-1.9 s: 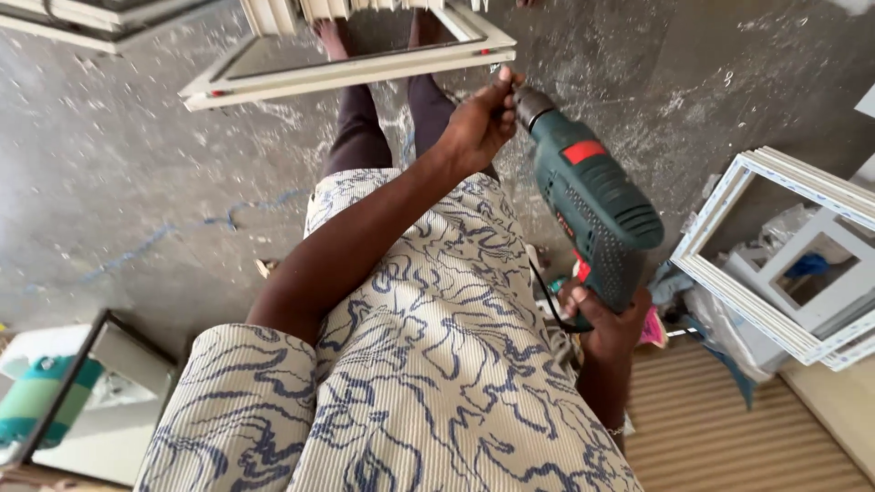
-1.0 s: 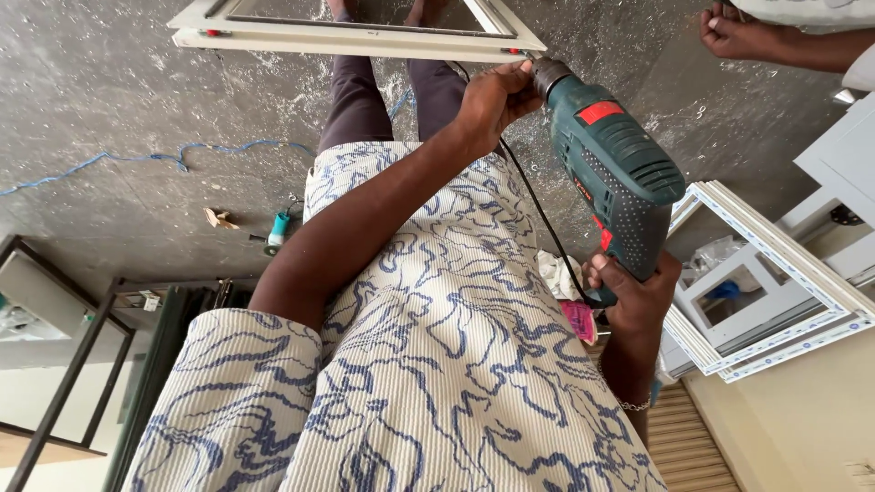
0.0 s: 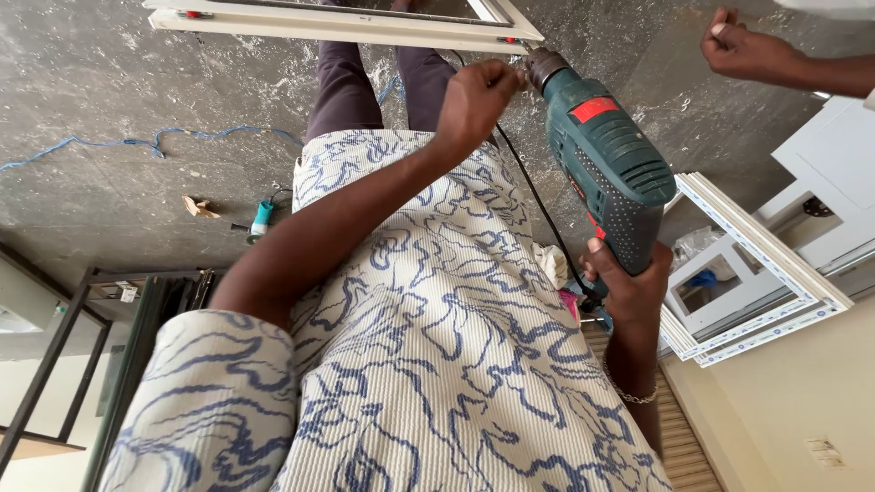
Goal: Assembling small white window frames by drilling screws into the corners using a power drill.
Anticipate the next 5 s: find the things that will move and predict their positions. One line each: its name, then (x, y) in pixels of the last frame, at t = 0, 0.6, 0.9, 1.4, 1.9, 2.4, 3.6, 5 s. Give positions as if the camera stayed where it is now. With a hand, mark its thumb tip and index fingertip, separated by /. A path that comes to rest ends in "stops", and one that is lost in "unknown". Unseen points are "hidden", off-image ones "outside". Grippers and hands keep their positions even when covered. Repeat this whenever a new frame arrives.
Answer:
green power drill: (607, 164) (607, 153) (604, 145) (599, 128) (627, 174) (632, 182) (600, 148) (585, 125)
small white window frame: (349, 14) (360, 17) (373, 15) outside outside outside outside (405, 4)
left hand: (513, 73)/(519, 84) (472, 16)/(477, 14) (473, 15)/(484, 9) (496, 34)/outside outside outside (512, 32)/(532, 36) (491, 14)/(489, 17)
right hand: (593, 243)/(594, 250) (605, 240)/(608, 240) (602, 232)/(603, 230) (605, 222)/(622, 202) (601, 270)/(605, 257) (599, 279)/(611, 258) (582, 244)/(594, 241) (590, 214)/(602, 196)

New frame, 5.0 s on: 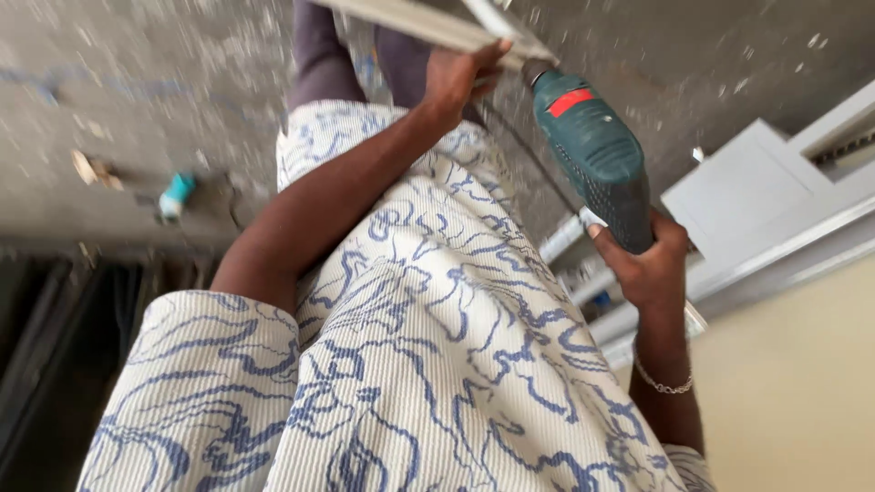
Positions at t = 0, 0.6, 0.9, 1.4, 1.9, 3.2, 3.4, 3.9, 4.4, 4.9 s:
green power drill: (595, 150) (654, 185) (646, 198) (644, 193) (664, 184) (537, 95) (516, 80) (499, 99) (496, 78) (489, 73)
small white window frame: (437, 19) outside stops
left hand: (503, 44)/(495, 47) outside outside outside outside outside outside outside outside outside
right hand: (595, 229)/(605, 214) (607, 245)/(603, 247) (601, 249)/(597, 249) (606, 248)/(601, 248) (623, 256)/(616, 255) unknown

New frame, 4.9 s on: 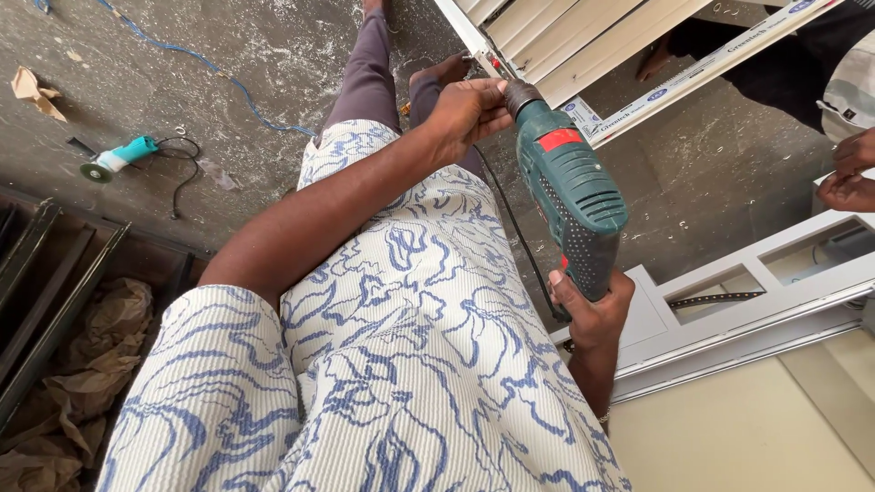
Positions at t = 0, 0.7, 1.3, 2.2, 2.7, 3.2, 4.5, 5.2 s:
green power drill: (570, 184) (580, 190) (551, 194) (613, 227) (610, 232) (604, 218) (580, 181) (590, 188)
small white window frame: (492, 57) (490, 61) (484, 61) (514, 62) (514, 62) (514, 62) (493, 62) (478, 50)
left hand: (501, 83)/(514, 90) (498, 53)/(480, 88) (499, 59)/(482, 91) (492, 69)/(499, 63) (497, 75)/(505, 70) (508, 87)/(522, 81) (478, 68)/(494, 97) (493, 52)/(512, 68)
right hand: (557, 275)/(566, 279) (568, 273)/(571, 278) (560, 274)/(571, 261) (594, 320)/(602, 290) (595, 317)/(600, 295) (590, 311)/(592, 306) (578, 268)/(583, 274) (583, 273)/(585, 269)

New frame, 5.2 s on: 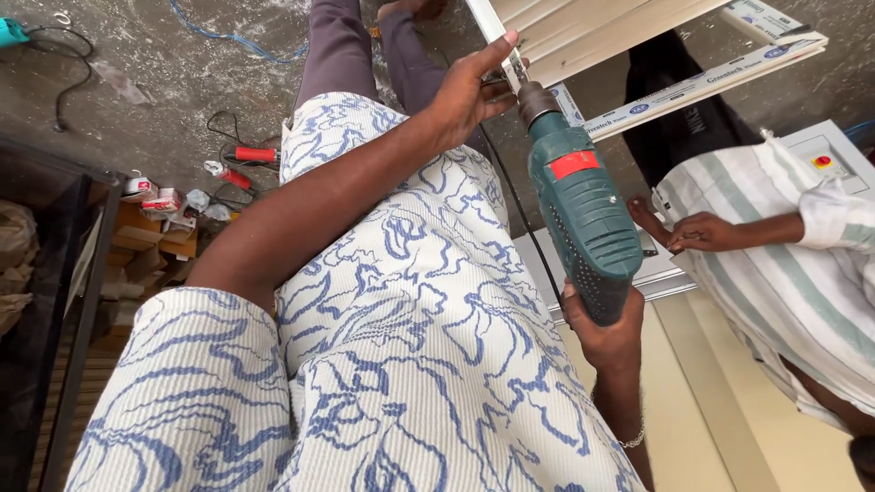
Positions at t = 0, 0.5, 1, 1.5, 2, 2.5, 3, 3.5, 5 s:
green power drill: (585, 205) (580, 193) (560, 181) (584, 279) (592, 306) (600, 305) (600, 309) (605, 311) (574, 357)
small white window frame: (503, 52) (505, 44) (481, 20) (556, 114) stops
small white window frame: (690, 75) (690, 75) (690, 75) (690, 75) (690, 75) (690, 75) (690, 75) (690, 75) (613, 67)
left hand: (505, 37)/(517, 52) (504, 33)/(518, 45) (490, 21)/(497, 34) (606, 111)/(624, 77) (662, 141)/(680, 145) (642, 145)/(647, 148) (601, 160)/(605, 164) (629, 174)/(628, 176) (672, 113)/(669, 111)
right hand: (568, 289)/(569, 283) (569, 281)/(573, 278) (559, 270)/(566, 254) (539, 342)/(540, 337) (546, 342)/(543, 343) (554, 344)/(552, 348) (557, 361)/(552, 356) (560, 360)/(558, 352) (538, 396)/(547, 359)

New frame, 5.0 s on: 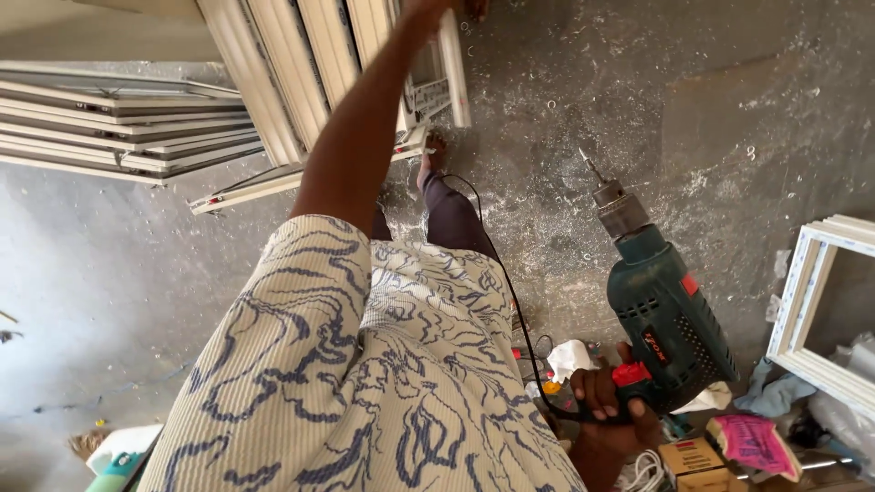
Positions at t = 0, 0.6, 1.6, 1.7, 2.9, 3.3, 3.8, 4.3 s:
green power drill: (667, 314) (700, 326) (614, 309) (606, 302) (495, 250) (473, 232) (447, 211) (439, 204)
small white window frame: (440, 66) (547, 134) (388, 180) (363, 178) (311, 153) (321, 176) (333, 167) (340, 170)
left hand: (498, 16)/(504, 13) (594, 154)/(569, 142) (422, 194)/(425, 195) (399, 190)/(399, 190) (334, 140)/(337, 152) (397, 193)/(397, 162) (385, 171)/(385, 154) (380, 181)/(392, 157)
right hand: (639, 406)/(618, 345) (659, 434)/(641, 367) (604, 429)/(569, 354) (593, 420)/(564, 345) (502, 333)/(506, 315) (485, 308)/(489, 301) (470, 279)/(479, 284) (461, 264)/(468, 268)

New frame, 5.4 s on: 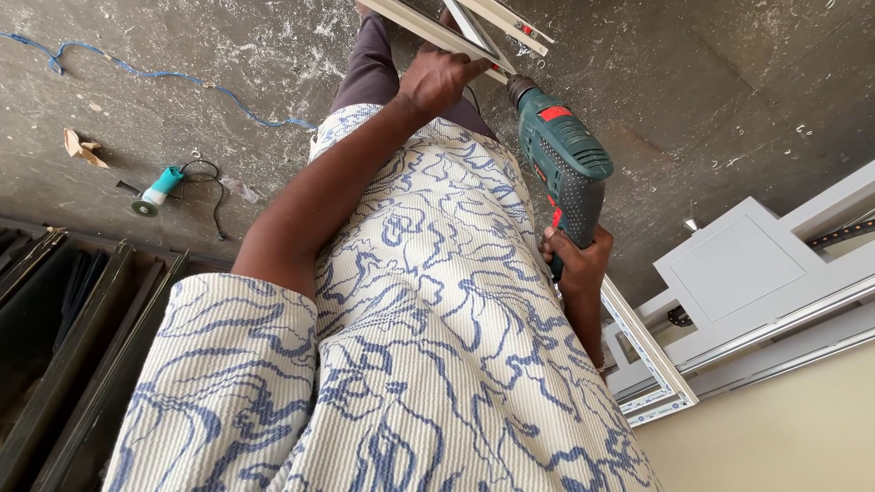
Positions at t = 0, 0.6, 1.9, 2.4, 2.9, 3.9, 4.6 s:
green power drill: (563, 157) (563, 154) (564, 167) (545, 159) (539, 159) (565, 170) (570, 168)
small white window frame: (444, 33) (445, 31) (453, 36) (436, 34) (428, 36) (476, 0) (476, 0)
left hand: (462, 68)/(492, 59) (464, 65)/(496, 57) (473, 74)/(495, 59) (469, 75)/(493, 62) (474, 83)/(491, 70) (461, 56)/(469, 44) (473, 40)/(480, 49)
right hand: (550, 230)/(552, 234) (550, 229)/(552, 233) (557, 236)/(573, 232) (541, 225)/(553, 226) (542, 222)/(557, 221) (561, 254)/(571, 253) (567, 254)/(570, 251)

